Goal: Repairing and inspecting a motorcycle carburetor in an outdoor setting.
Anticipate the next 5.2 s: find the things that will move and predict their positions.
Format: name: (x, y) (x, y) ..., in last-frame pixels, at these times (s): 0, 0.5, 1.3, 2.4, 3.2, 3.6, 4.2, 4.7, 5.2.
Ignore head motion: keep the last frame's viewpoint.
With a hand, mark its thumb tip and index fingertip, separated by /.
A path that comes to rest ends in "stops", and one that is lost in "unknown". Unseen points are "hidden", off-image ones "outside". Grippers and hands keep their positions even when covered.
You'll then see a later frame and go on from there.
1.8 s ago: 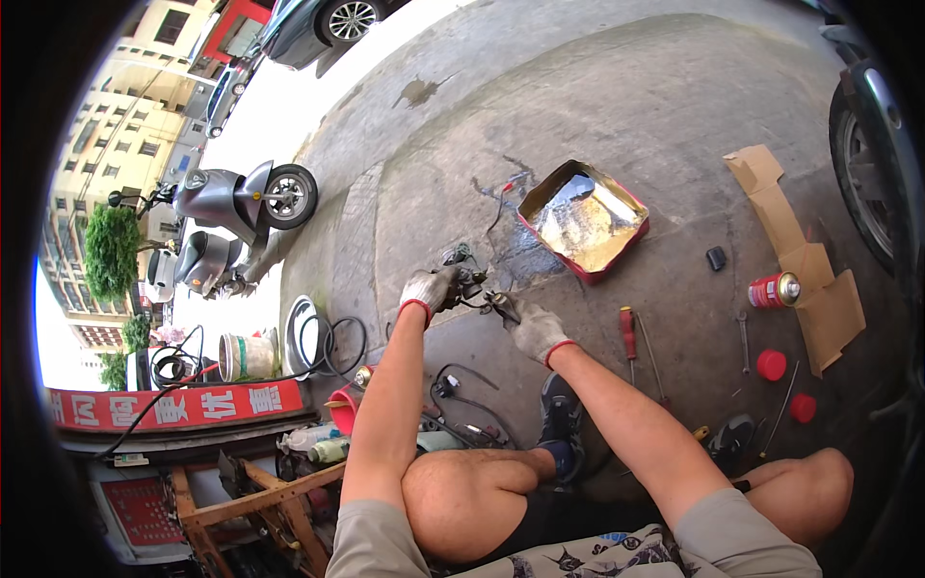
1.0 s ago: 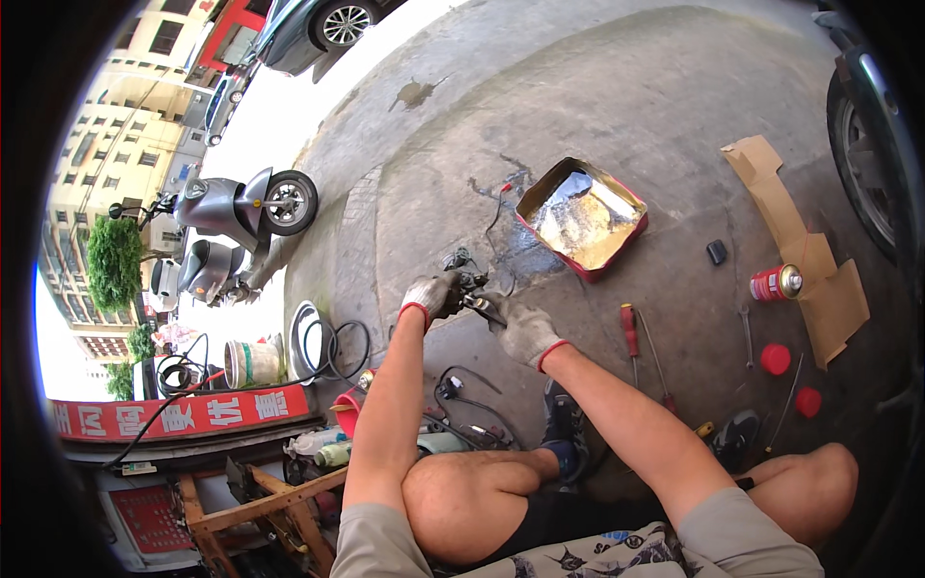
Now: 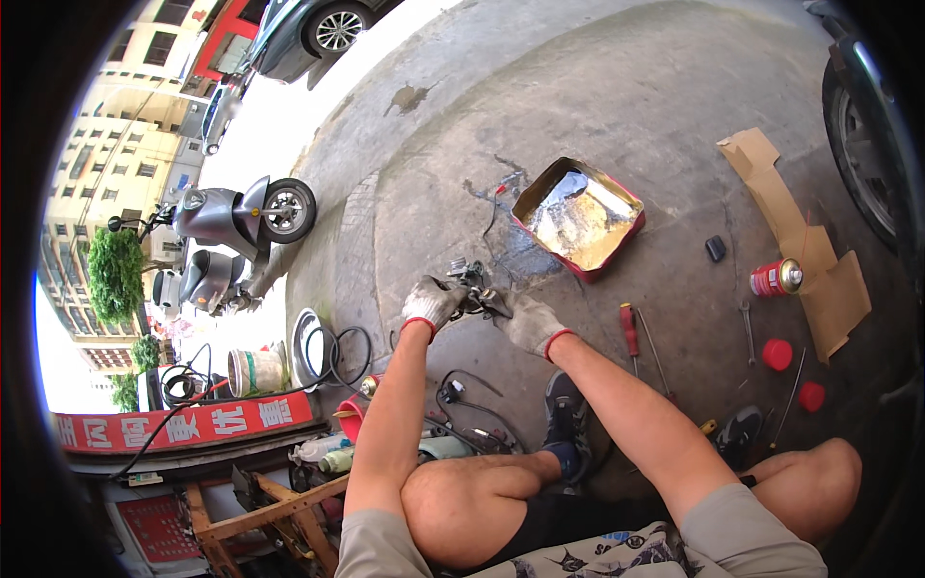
metal pliers: (496, 302) (503, 290) (518, 273) (483, 301) (519, 287) (514, 303) (523, 294) (508, 307) (510, 303)
left hand: (462, 292)/(438, 296) (478, 297)/(446, 286) (461, 301)/(448, 273) (463, 297)/(458, 271) (466, 305)/(437, 288) (455, 297)/(453, 296) stops
right hand: (494, 317)/(490, 286) (506, 309)/(501, 285) (513, 291)/(523, 269) (490, 316)/(487, 285) (525, 301)/(534, 277) (523, 314)/(526, 289) (526, 319)/(524, 293) (520, 326)/(510, 301) (518, 323)/(513, 299)

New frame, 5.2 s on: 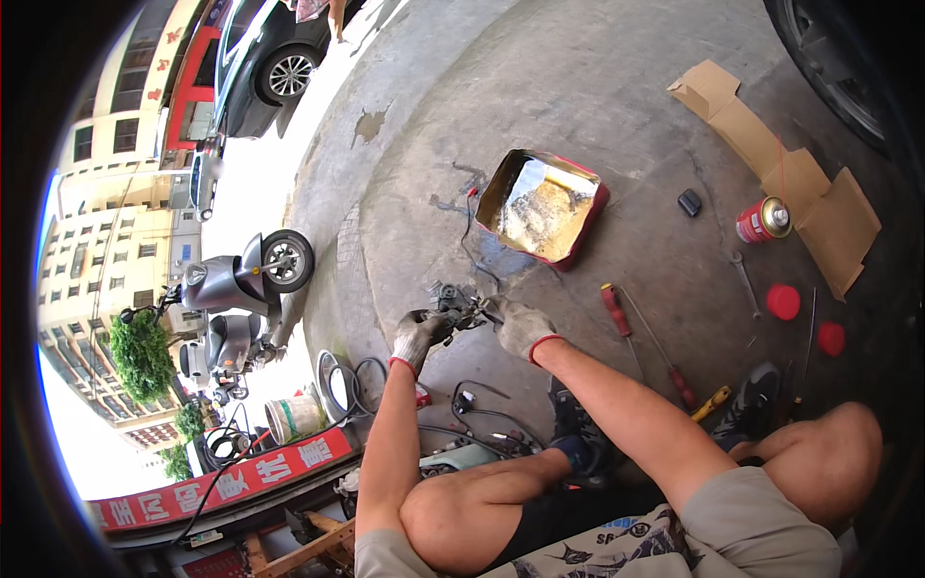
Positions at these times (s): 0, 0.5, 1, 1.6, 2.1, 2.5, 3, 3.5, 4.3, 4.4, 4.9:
metal carburetor with black wire: (454, 305) (449, 308) (444, 315) (439, 311) (431, 314) (438, 312) (432, 313) (428, 309) (441, 313) stops
metal pliers: (488, 311) (475, 318) (492, 324) (488, 331) (472, 339) (487, 327) (481, 331) (473, 325) (502, 295) (490, 309) (484, 321)
left hand: (441, 317)/(437, 316) (440, 317)/(438, 319) (425, 312)/(443, 322) (420, 312)/(440, 308) (418, 313)/(438, 309) (421, 310)/(440, 309) (409, 315)/(434, 309) (403, 313)/(429, 307) (422, 316)/(439, 311) (422, 317)/(439, 314) (436, 319)/(437, 326)
right hand: (500, 329)/(491, 306) (483, 339)/(472, 315) (496, 338)/(492, 311) (486, 345)/(485, 315) (477, 352)/(474, 324) (492, 344)/(488, 318) (486, 344)/(480, 319) (475, 335)/(475, 313) (500, 318)/(502, 293) (495, 326)/(493, 299) (492, 345)/(491, 319)

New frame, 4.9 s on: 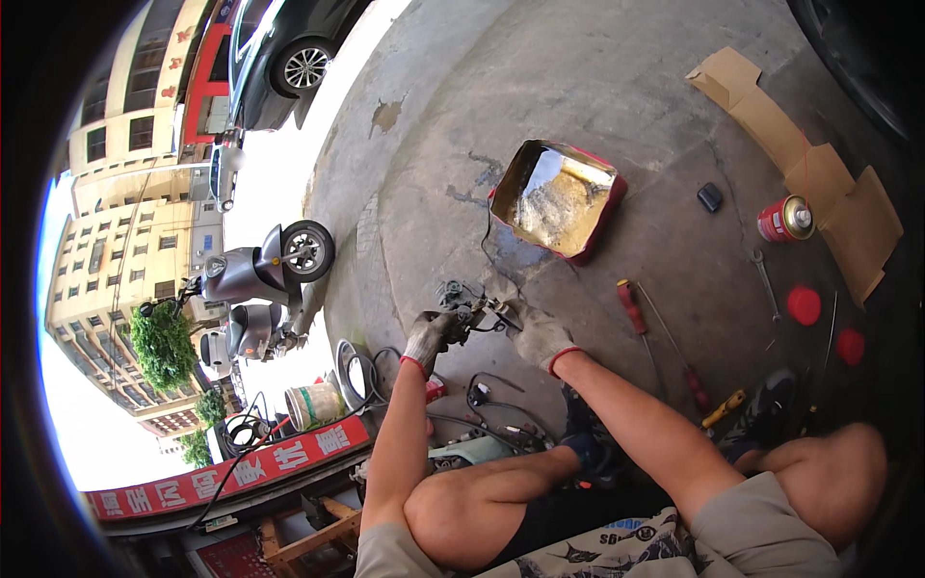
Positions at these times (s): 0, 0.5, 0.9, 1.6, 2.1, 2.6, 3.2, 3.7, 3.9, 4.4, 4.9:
metal carburetor with black wire: (461, 308) (465, 314) (474, 308) (471, 312) (474, 312) (482, 308) (478, 313) (500, 322) (499, 322) (512, 339) (501, 342)
metal pliers: (504, 314) (502, 324) (520, 311) (517, 310) (521, 309) (508, 308) (513, 335) (533, 296) (529, 297) (523, 312) (515, 313)
left hand: (457, 310)/(459, 316) (465, 329)/(448, 303) (465, 328)/(449, 303) (466, 328)/(447, 303) (476, 330)/(444, 312) (472, 326)/(455, 303) (476, 332)/(455, 305) (499, 342)/(470, 318) (498, 341)/(473, 316) (511, 356)/(499, 326) (507, 359)/(499, 360)
right hand: (511, 338)/(512, 312) (513, 343)/(507, 321) (522, 336)/(517, 312) (518, 335)/(517, 310) (520, 336)/(518, 315) (509, 333)/(506, 308) (521, 350)/(514, 329) (531, 311)/(537, 286) (526, 312)/(531, 287) (522, 328)/(523, 303) (521, 329)/(517, 303)

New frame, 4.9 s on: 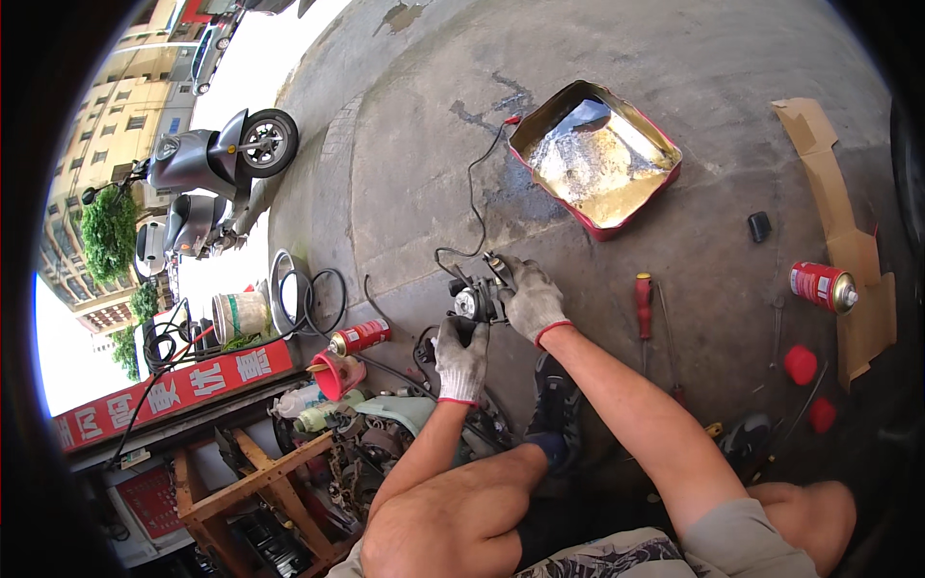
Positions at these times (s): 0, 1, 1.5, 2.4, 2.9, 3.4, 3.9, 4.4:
metal pliers: (500, 270) (490, 281) (498, 273) (497, 268) (532, 270) (513, 305) (512, 296) (517, 287)
left hand: (479, 323)/(468, 322) (508, 326)/(515, 319) (507, 322)/(494, 321) (497, 314)/(465, 300) (484, 317)/(453, 301) stops
right hand: (504, 290)/(505, 259) (498, 299)/(496, 264) (498, 291)/(501, 258) (494, 281)/(503, 252) (528, 287)/(535, 257) (515, 323)/(519, 294) (514, 312)/(520, 288) (515, 306)/(521, 284)

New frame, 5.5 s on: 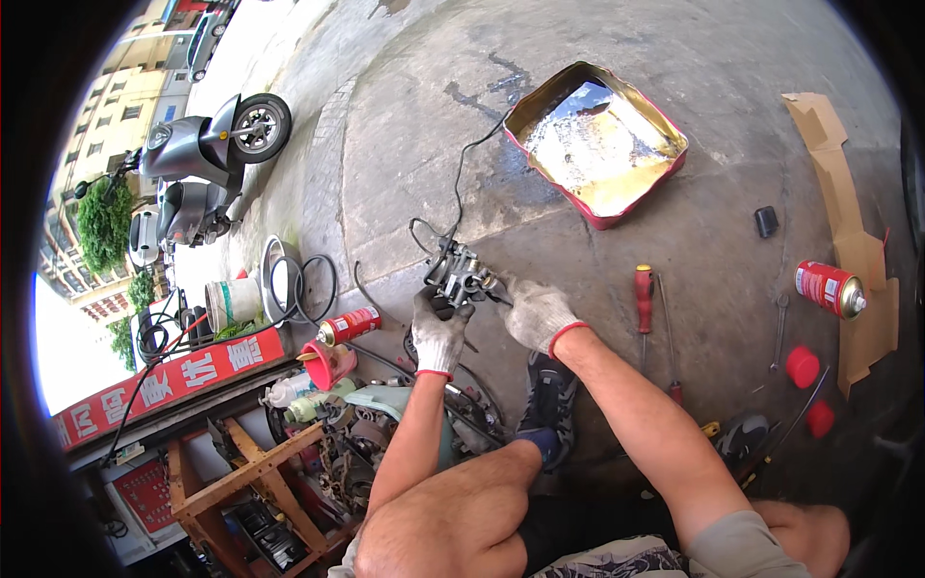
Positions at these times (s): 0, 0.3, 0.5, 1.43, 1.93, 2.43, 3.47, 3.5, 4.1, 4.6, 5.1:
metal carburetor with black wire: (458, 275) (459, 274) (457, 275) (456, 276) (458, 276) (459, 276) (462, 276) (461, 276) (466, 276) (469, 291) (469, 290)
metal pliers: (494, 288) (495, 287) (493, 286) (493, 284) (500, 278) (503, 284) (518, 304) (524, 295) (525, 259) (489, 254) (502, 261)
left hand: (469, 308)/(434, 290) (470, 308)/(435, 290) (470, 309)/(436, 290) (469, 308)/(434, 291) (465, 311)/(432, 292) (467, 309)/(434, 290) (469, 308)/(436, 289) (468, 309)/(435, 289) (471, 321)/(442, 293) (473, 328)/(453, 302) (456, 320)/(446, 294)
right hand: (510, 303)/(505, 280) (503, 305)/(505, 282) (503, 306)/(506, 282) (492, 304)/(496, 273) (495, 299)/(507, 272) (508, 303)/(515, 275) (532, 311)/(533, 282) (533, 312)/(535, 282) (513, 287)/(523, 252) (491, 268)/(488, 234) (494, 274)/(498, 244)

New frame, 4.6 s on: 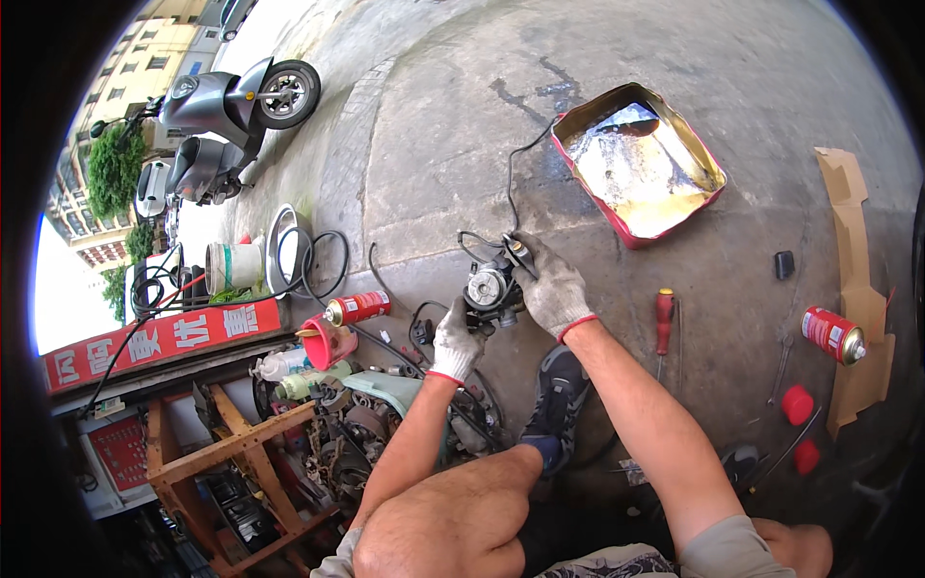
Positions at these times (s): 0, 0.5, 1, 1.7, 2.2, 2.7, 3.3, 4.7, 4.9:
metal pliers: (520, 256) (531, 264) (519, 260) (518, 267) (515, 288) (526, 298) (552, 282) (536, 276) (530, 293)
left hand: (487, 327)/(471, 298) (472, 317)/(465, 289) (472, 305)/(466, 278) (463, 284)/(480, 275) (454, 290)/(466, 281) (452, 283)/(464, 276) (454, 281)/(464, 275) unknown
right hand: (520, 270)/(521, 235) (522, 276)/(529, 247) (508, 275)/(520, 244) (510, 282)/(523, 252) (512, 297)/(521, 270) (517, 325)/(523, 296) (544, 297)/(558, 276) (532, 298)/(543, 284) (530, 300)/(543, 282)

